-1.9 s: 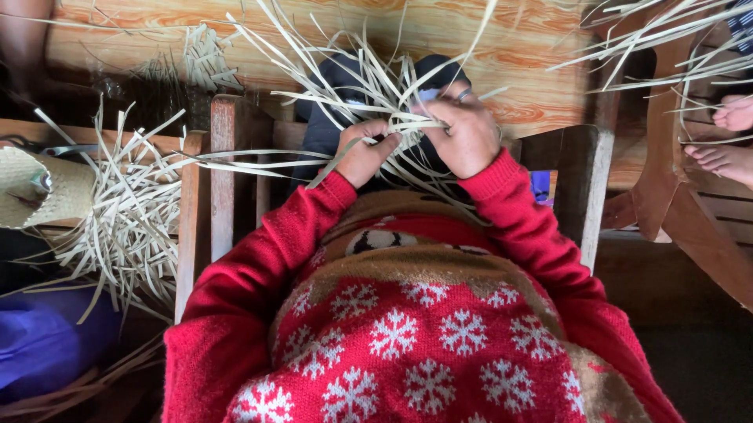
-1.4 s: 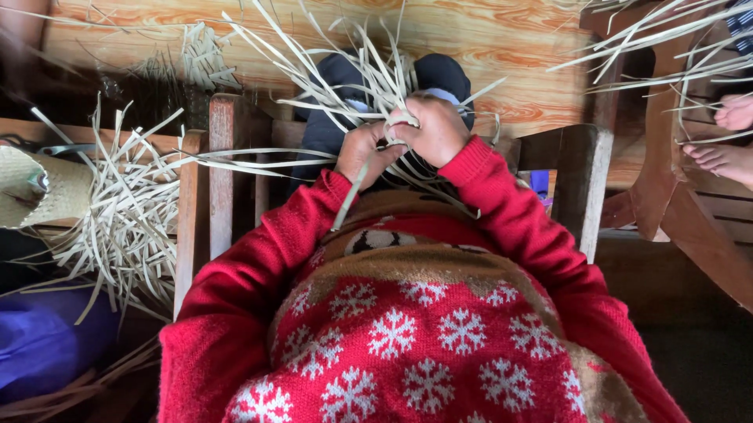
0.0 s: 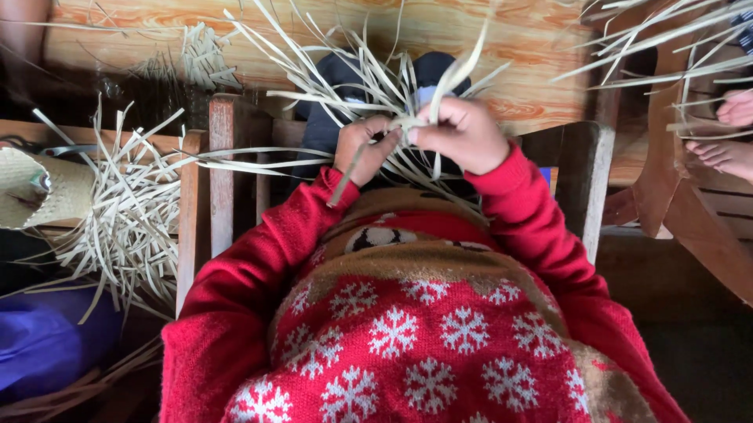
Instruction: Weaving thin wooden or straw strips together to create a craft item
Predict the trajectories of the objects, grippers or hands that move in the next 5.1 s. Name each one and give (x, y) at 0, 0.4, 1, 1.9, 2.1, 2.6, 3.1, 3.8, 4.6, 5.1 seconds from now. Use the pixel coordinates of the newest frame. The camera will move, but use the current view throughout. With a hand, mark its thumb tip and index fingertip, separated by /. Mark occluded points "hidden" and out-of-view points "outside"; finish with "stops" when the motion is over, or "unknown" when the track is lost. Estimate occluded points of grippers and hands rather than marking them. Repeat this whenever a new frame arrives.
left hand: (401, 134)/(401, 130) (401, 134)/(401, 132) (408, 138)/(405, 136) (409, 147)/(403, 146) (409, 149)/(403, 147) (411, 142)/(406, 147) (413, 153)/(410, 142) (406, 140)/(407, 132) (410, 147)/(408, 138) (409, 133)/(407, 135)
right hand: (406, 141)/(413, 129) (405, 143)/(423, 156) (411, 134)/(417, 123) (397, 113)/(405, 107) (402, 114)/(408, 107) (408, 118)/(411, 113) (380, 130)/(397, 123) (407, 117)/(409, 108) (394, 126)/(404, 119) (406, 134)/(407, 121)

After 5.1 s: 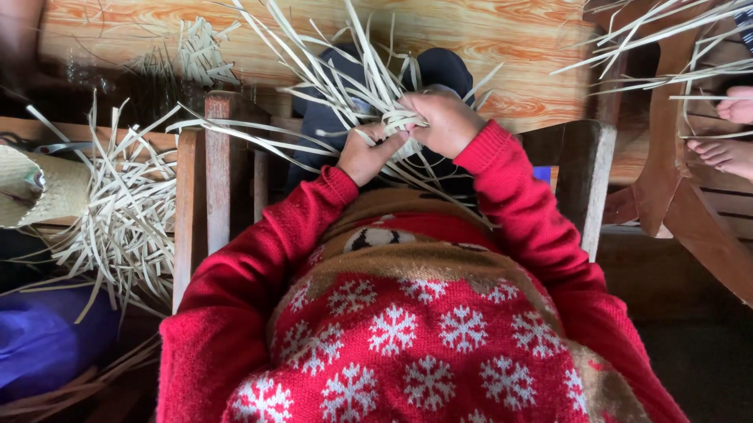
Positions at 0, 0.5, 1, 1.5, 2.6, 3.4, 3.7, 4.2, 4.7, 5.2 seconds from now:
partly woven straw piece with loose ends: (398, 119) (396, 121) (403, 130) (409, 134) (411, 130) (410, 125) (409, 135) (410, 133) (390, 129) (394, 128)
left hand: (409, 133)/(407, 135) (407, 141)/(403, 136) (406, 140)/(402, 138) (398, 138)/(406, 127) (406, 144)/(404, 139) (403, 130)/(399, 134) (405, 133)/(402, 130) (404, 139)/(407, 133) (355, 67)/(350, 74) (361, 77)/(357, 69)
right hand: (405, 133)/(407, 121) (398, 128)/(412, 122) (395, 145)/(415, 146) (415, 152)/(429, 143) (421, 139)/(428, 121) (417, 135)/(423, 125) (418, 163)/(430, 155) (477, 254)/(467, 229) (405, 180)/(420, 176) (407, 171)/(422, 171)

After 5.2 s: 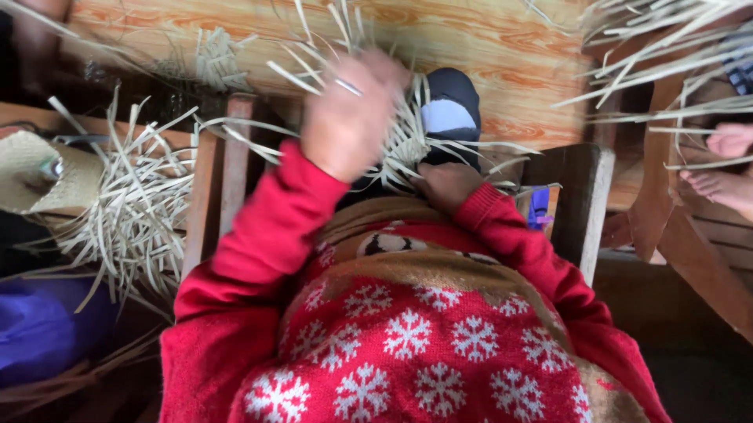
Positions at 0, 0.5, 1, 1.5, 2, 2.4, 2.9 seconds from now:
left hand: (380, 86)/(376, 79) (409, 168)/(410, 122) (34, 236)/(44, 212) (150, 228)/(137, 234) (137, 221)/(141, 222) (56, 237)/(66, 232) (150, 224)/(146, 232)
right hand: (413, 181)/(427, 182) (477, 182)/(480, 184) (500, 183)/(504, 189) (505, 183)/(506, 183) (497, 181)/(496, 188) (495, 179)/(497, 182) (501, 181)/(507, 183)

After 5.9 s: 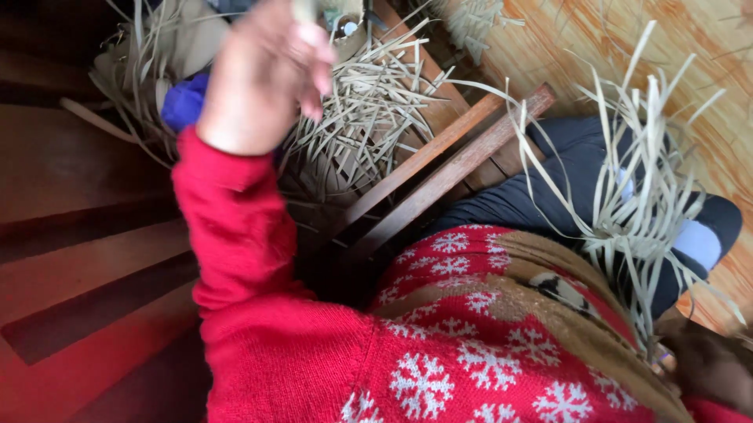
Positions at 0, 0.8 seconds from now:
single thin straw strip: (305, 14) (619, 260)
left hand: (312, 60)/(343, 61) (539, 204)/(533, 203)
right hand: (685, 357)/(659, 342) (717, 335)/(705, 319)

